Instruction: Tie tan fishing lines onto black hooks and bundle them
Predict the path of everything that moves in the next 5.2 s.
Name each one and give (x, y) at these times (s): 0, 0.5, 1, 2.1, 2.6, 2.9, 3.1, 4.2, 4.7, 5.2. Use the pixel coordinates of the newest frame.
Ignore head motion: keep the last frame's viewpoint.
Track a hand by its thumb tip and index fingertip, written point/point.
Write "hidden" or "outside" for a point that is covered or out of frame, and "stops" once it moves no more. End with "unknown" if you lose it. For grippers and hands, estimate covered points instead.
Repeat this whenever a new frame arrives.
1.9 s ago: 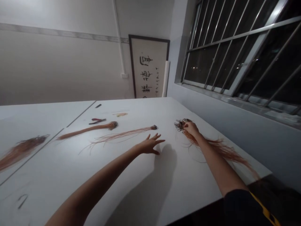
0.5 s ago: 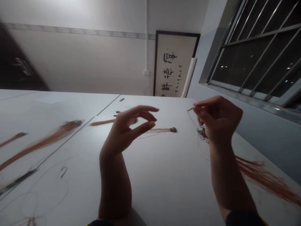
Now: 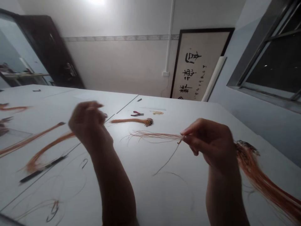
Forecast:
black hook with tan line: (179, 143) (169, 132) (162, 135) (178, 135) (174, 136) (173, 134) (173, 135) (172, 135) (176, 134) (176, 130)
left hand: (100, 109)/(101, 113) (158, 114)/(157, 117) (168, 126)/(167, 129) (176, 124)/(178, 126) (173, 120)/(173, 122) (173, 120)/(172, 123) (176, 122)/(175, 125) (174, 120)/(173, 122) (179, 125)/(178, 126) (174, 123)/(173, 123)
right hand: (178, 135)/(181, 135) (168, 127)/(172, 130) (164, 135)/(167, 134) (186, 135)/(177, 143) (174, 142)/(167, 140) (173, 141)/(167, 146) (172, 143)/(169, 146) (172, 150)/(169, 137) (173, 137)/(169, 146) (173, 132)/(171, 142)

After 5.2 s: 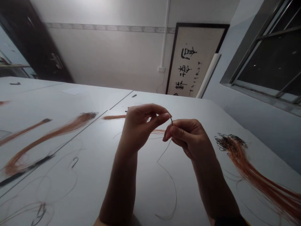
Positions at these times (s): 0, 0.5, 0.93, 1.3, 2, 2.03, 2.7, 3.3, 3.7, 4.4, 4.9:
black hook with tan line: (172, 125) (165, 127) (168, 128) (171, 128) (170, 127) (170, 127) (175, 127) (177, 129) stops
left hand: (170, 118)/(169, 117) (168, 114)/(166, 116) (169, 114)/(167, 116) (175, 120)/(177, 103) (177, 119)/(173, 112) (177, 120)/(174, 112) (173, 116)/(173, 113) (170, 114)/(180, 119) (165, 116)/(181, 119) (169, 114)/(178, 118) (172, 115)/(180, 119)
right hand: (169, 127)/(166, 137) (172, 125)/(160, 136) (166, 134)/(166, 140) (169, 133)/(168, 140) (170, 131)/(166, 133) (170, 130)/(166, 133) (175, 130)/(173, 137) (176, 133)/(177, 139) (175, 136)/(176, 142) (176, 136)/(177, 142) (179, 135)/(179, 142)

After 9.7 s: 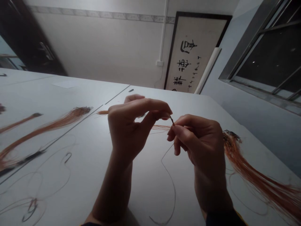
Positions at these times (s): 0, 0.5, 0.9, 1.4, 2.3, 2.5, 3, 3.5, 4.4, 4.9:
black hook with tan line: (173, 123) (173, 123) (174, 124) (174, 124) (168, 124) (172, 131) (176, 139) (175, 141) (187, 108) (182, 123)
left hand: (164, 106)/(174, 114) (165, 106)/(175, 114) (163, 107)/(174, 114) (164, 106)/(174, 115) (166, 114)/(170, 117) (174, 119)/(178, 116) (179, 126)/(191, 112) (180, 129)/(192, 115) (149, 116)/(149, 118) (131, 123)/(128, 124)
right hand: (171, 130)/(172, 137) (172, 129)/(172, 138) (172, 129)/(172, 138) (173, 130)/(173, 140) (182, 117)/(183, 117) (178, 121)/(177, 120) (178, 128)/(178, 131) (179, 132)/(179, 136) (191, 103)/(192, 105) (183, 118)/(183, 119)

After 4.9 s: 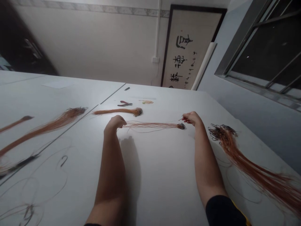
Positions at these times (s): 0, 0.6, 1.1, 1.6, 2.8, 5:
left hand: (128, 122)/(125, 123) (120, 118)/(116, 117) (123, 112)/(120, 109) (126, 104)/(124, 98) (132, 102)/(130, 94) unknown
right hand: (180, 115)/(181, 116) (182, 121)/(182, 122) (185, 120)/(185, 121) (196, 110)/(197, 110) (208, 124)/(209, 122) (182, 106)/(184, 105)

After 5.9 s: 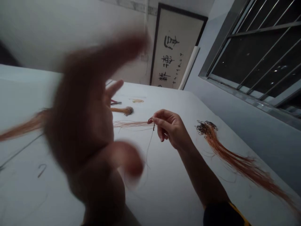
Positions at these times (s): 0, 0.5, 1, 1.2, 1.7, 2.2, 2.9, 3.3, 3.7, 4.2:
black hook with tan line: (154, 128) (164, 126) (162, 126) (165, 126) (163, 126) (169, 123) stops
right hand: (154, 118)/(157, 120) (162, 119)/(163, 123) (166, 128)/(157, 132) (165, 128)/(160, 136) (167, 127)/(159, 141) (167, 127)/(167, 138) (170, 125)/(164, 136) (165, 125)/(160, 134) (166, 126)/(163, 134) (168, 128)/(164, 135)

